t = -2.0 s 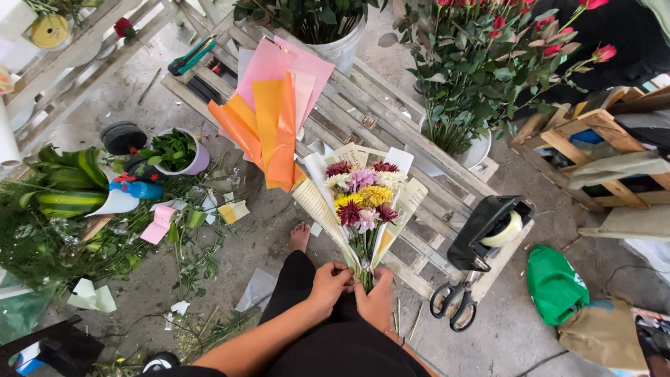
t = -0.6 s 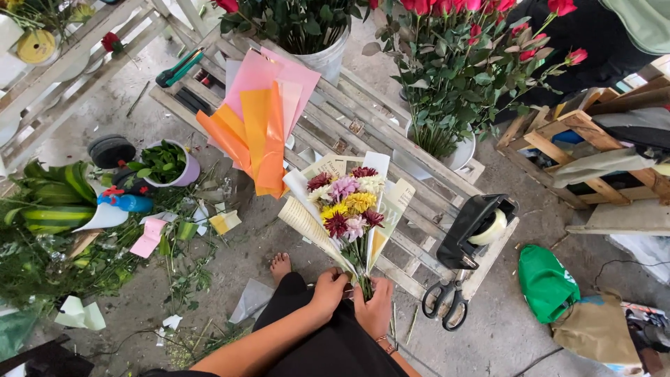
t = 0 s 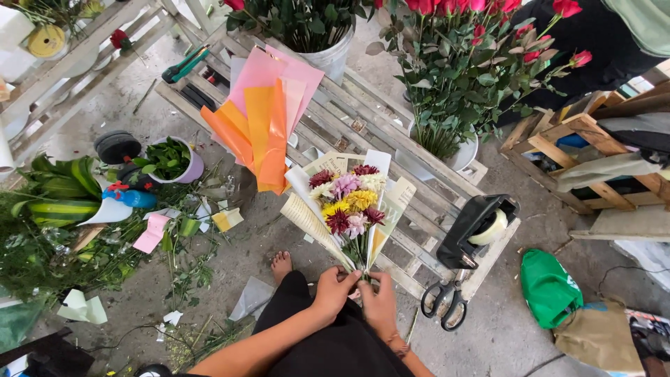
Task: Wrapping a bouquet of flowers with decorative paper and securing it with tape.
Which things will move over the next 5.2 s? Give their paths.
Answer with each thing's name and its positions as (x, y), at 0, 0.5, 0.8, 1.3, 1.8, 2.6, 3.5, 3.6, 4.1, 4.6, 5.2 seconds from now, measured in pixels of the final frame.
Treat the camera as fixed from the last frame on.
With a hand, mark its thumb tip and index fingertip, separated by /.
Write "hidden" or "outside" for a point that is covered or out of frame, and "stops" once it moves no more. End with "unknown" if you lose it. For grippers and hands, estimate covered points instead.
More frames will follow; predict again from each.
paper-wrapped chrysanthemum bouquet: (350, 207) (347, 208) (348, 207) (349, 207) (350, 208) (365, 199) (322, 103) (318, 99) (304, 106) (315, 102) (429, 120)
left hand: (359, 270)/(349, 282) (357, 271)/(352, 281) (358, 271)/(348, 285) (349, 273)/(351, 282) (351, 274)/(348, 275) (352, 269)/(356, 271) (342, 236)/(309, 262) (337, 233)/(299, 274) (321, 235)/(289, 263) (320, 232)/(285, 268) (304, 246)/(302, 208)
right hand: (363, 281)/(368, 276) (368, 273)/(367, 269) (366, 272)/(366, 270) (359, 279)/(371, 270) (361, 277)/(368, 272) (365, 282)/(378, 270) (347, 266)/(367, 242) (341, 259)/(366, 240) (329, 256)/(340, 251) (329, 257)/(336, 247) (335, 236)/(327, 256)

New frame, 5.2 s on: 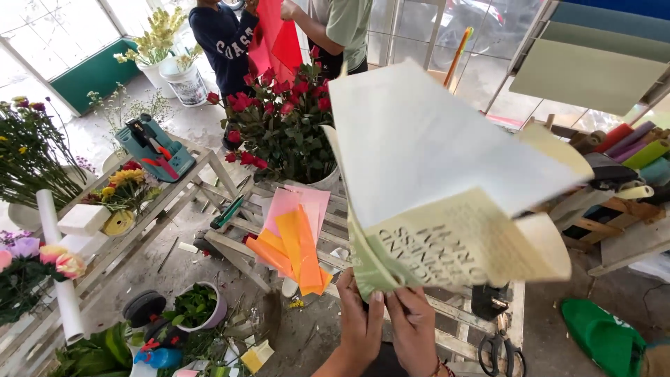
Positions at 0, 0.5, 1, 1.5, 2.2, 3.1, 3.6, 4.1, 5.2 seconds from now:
paper-wrapped chrysanthemum bouquet: (424, 194) (406, 199) (401, 206) (390, 250) (403, 264) (420, 238) (324, 189) (413, 225) (415, 217)
left hand: (376, 293)/(365, 270) (362, 296)/(343, 276) (352, 302)/(331, 283) (342, 326)/(329, 304) (343, 334)/(324, 311) (335, 314)/(327, 297) (300, 289)/(325, 297) (379, 322)/(415, 323) (399, 326)/(434, 348)
right hand: (390, 292)/(389, 312) (387, 297)/(398, 292) (372, 280)/(400, 279) (333, 198)/(381, 169) (353, 183)/(377, 176) unknown

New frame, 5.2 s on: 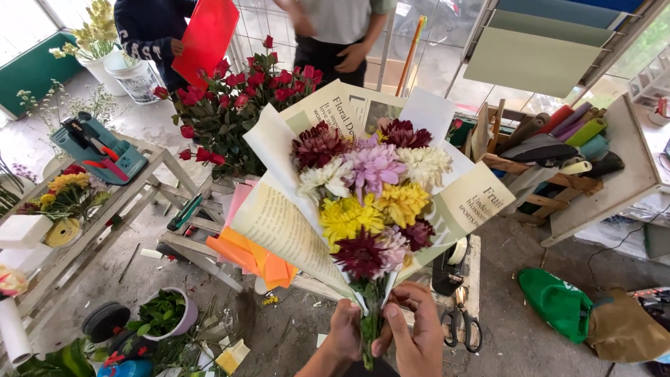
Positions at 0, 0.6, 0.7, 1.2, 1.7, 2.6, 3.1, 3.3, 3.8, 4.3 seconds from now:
paper-wrapped chrysanthemum bouquet: (368, 199) (366, 212) (367, 212) (373, 213) (374, 212) (359, 195) (363, 195) (356, 195) (357, 198) (371, 194)
left hand: (359, 305)/(393, 323) (344, 312)/(374, 326) (346, 315)/(373, 333) (350, 319)/(379, 333) (351, 319)/(388, 326) (371, 296)/(367, 295) (376, 292)/(384, 304) (372, 293)/(378, 307) (383, 300)/(394, 306) (375, 299)/(378, 309)
right hand: (395, 302)/(393, 293) (390, 307)/(393, 299) (392, 301)/(394, 300) (399, 298)/(402, 314) (398, 302)/(394, 293) (399, 298)/(413, 272) (402, 298)/(418, 271) (401, 302)/(413, 280) (399, 305)/(406, 290) (402, 305)/(410, 290)

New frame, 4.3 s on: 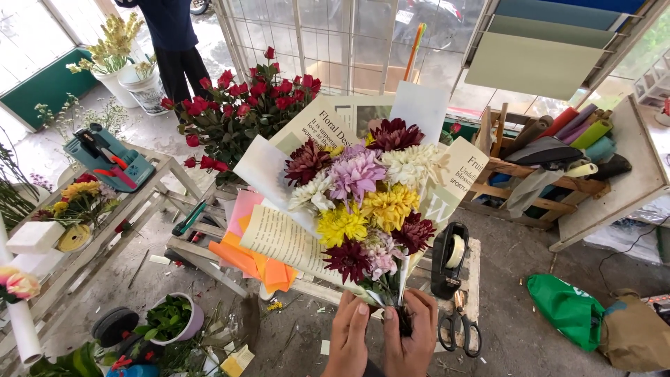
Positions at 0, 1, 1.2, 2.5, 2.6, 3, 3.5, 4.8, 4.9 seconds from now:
paper-wrapped chrysanthemum bouquet: (361, 199) (368, 203) (369, 201) (339, 221) (341, 219) (365, 213) (370, 203) (366, 243) (366, 243)
left hand: (364, 302)/(369, 312) (367, 302)/(364, 298) (364, 293)/(364, 299) (378, 319)/(381, 321) (376, 318)/(389, 311) (374, 310)/(392, 310) (372, 292)/(394, 299) (359, 314)/(374, 328) (359, 316)/(374, 330)
right hand: (392, 307)/(401, 293) (396, 312)/(404, 295) (395, 312)/(403, 295) (384, 326)/(392, 307) (386, 328)/(395, 310) (388, 323)/(403, 309) (379, 307)/(396, 296) (403, 271)/(424, 262) (404, 272)/(428, 268)

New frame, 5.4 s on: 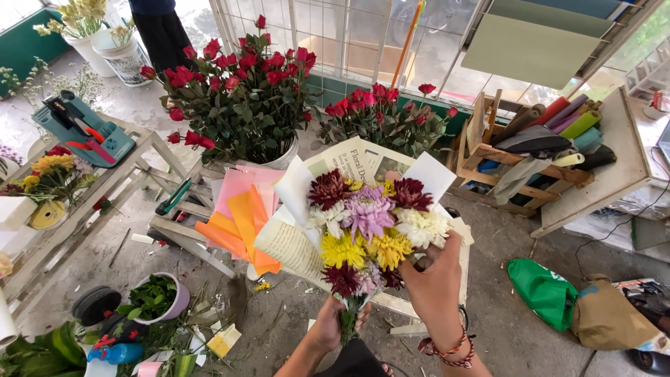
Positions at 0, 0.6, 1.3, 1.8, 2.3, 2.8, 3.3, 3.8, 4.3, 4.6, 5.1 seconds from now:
paper-wrapped chrysanthemum bouquet: (365, 230) (367, 230) (363, 226) (350, 225) (330, 207) (314, 191) (367, 199) (367, 199) (368, 193) (378, 201) (384, 202)
left hand: (347, 300)/(369, 307) (352, 293)/(368, 299) (350, 296)/(370, 304) (343, 301)/(363, 306) (336, 289)/(359, 281) (331, 279)/(346, 280) (330, 281)/(317, 272) (328, 280)/(309, 271) (328, 277)/(309, 268) (333, 280)/(319, 271) (333, 285)/(318, 274)
right hand: (405, 260)/(439, 236) (408, 257)/(440, 250) (408, 255)/(444, 233) (429, 264)/(449, 246) (403, 339)/(404, 337) (455, 298)/(455, 296) (445, 258)/(438, 262) (447, 277)/(439, 277) (436, 289)/(428, 292) (348, 292)/(344, 286) (342, 279)/(362, 308)

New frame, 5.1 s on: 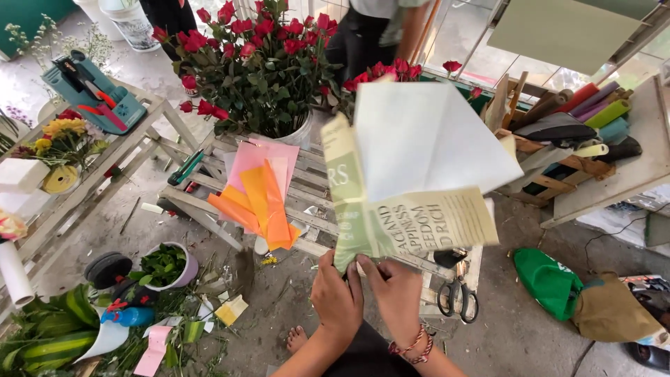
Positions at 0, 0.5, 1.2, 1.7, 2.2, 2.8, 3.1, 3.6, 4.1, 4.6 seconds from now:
paper-wrapped chrysanthemum bouquet: (410, 183) (407, 194) (361, 202) (374, 204) (355, 199) (405, 190) (413, 218) (413, 244) (373, 244) (385, 238)
left hand: (352, 265)/(337, 253) (361, 274)/(366, 260) (340, 282)/(346, 296) (346, 287)/(350, 304) (343, 279)/(353, 286) (336, 260)/(321, 246) (337, 280)/(324, 262) (338, 294)/(326, 276) (301, 281)/(292, 265) (311, 277)/(302, 259)
right hand: (362, 260)/(382, 289) (376, 269)/(388, 260) (499, 233)/(485, 238) (495, 248)/(492, 256) (514, 239)/(506, 235) (453, 287)/(450, 288) (488, 233)/(499, 216) (561, 211)/(561, 209) (484, 256)/(477, 261) (468, 252)/(462, 251)

